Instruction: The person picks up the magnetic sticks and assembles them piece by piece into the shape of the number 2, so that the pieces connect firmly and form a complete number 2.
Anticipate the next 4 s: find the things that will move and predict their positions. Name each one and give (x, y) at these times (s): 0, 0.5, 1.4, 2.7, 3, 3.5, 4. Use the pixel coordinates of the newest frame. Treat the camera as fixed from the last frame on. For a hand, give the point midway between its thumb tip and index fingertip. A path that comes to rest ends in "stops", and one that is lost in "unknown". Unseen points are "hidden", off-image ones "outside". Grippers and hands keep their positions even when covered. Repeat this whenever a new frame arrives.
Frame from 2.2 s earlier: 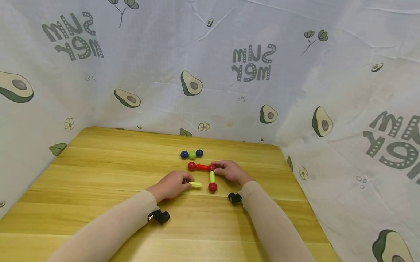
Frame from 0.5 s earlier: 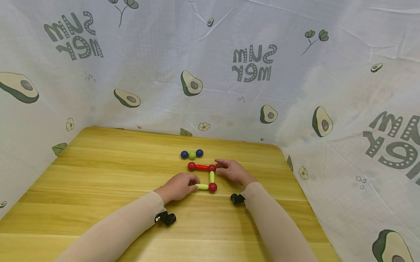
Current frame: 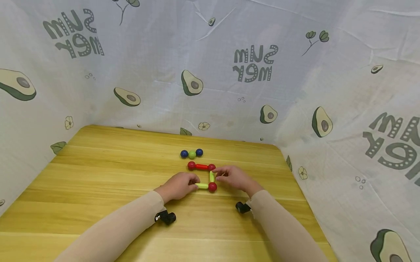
blue magnetic ball: (184, 154) (184, 154) (184, 154) (183, 157) (180, 158) (179, 164) (181, 173)
left hand: (206, 188) (206, 188) (199, 178) (192, 158) (189, 159) (187, 165) (190, 174)
right hand: (221, 177) (218, 188) (220, 190) (224, 189) stops

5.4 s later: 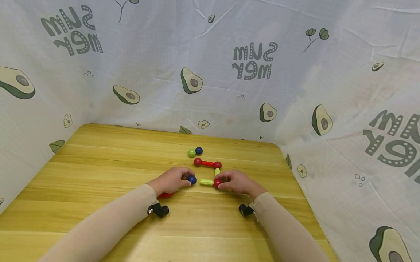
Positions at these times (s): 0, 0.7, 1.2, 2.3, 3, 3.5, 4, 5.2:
red magnetic stick: (167, 189) (167, 189) (167, 189) (167, 189) (167, 189) (174, 189) (173, 188) (175, 182)
left hand: (201, 181) (204, 182) (204, 182) (205, 182) (200, 179) (185, 185) (182, 188) (184, 184)

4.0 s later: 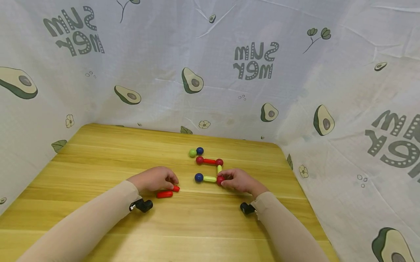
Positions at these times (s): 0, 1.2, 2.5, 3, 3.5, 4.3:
red magnetic stick: (173, 188) (175, 182) (187, 183) (191, 185) (193, 187) (197, 187)
left hand: (183, 188) (185, 184) (196, 182) (201, 184) (204, 186) (206, 186)

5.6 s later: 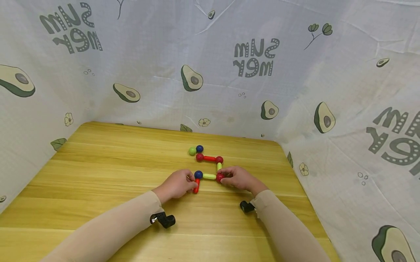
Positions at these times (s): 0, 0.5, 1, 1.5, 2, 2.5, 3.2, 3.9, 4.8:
green magnetic ball: (192, 151) (192, 151) (192, 151) (192, 151) (192, 151) (192, 151) (192, 151) (191, 152) (186, 170)
left hand: (203, 186) (193, 174) (186, 162) (186, 160) (188, 159) (194, 154) (201, 153) (200, 154) (195, 173)
right hand: (226, 179) (227, 177) (219, 173) (206, 175) stops

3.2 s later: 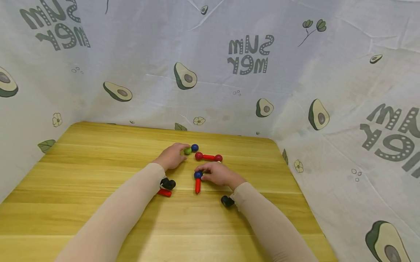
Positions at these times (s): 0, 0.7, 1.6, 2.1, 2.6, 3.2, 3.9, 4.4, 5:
green magnetic ball: (187, 151) (186, 151) (181, 170) (189, 190) (192, 197) (194, 195) stops
left hand: (196, 152) (195, 153) (190, 173) (198, 193) (200, 200) (203, 199) stops
right hand: (205, 176) (205, 177) (205, 175) (204, 174) (204, 174) (204, 174) (205, 172) (222, 173) (222, 177)

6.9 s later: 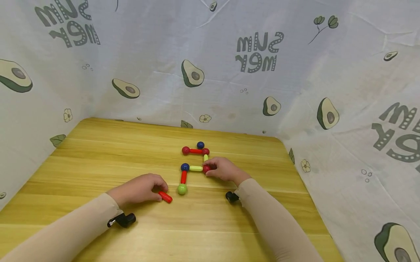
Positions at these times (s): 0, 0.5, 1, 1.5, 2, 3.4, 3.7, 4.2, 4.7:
red magnetic stick: (165, 196) (166, 194) (183, 185) (197, 187) (195, 189) stops
left hand: (171, 199) (171, 197) (188, 190) (203, 190) (202, 193) (200, 192) stops

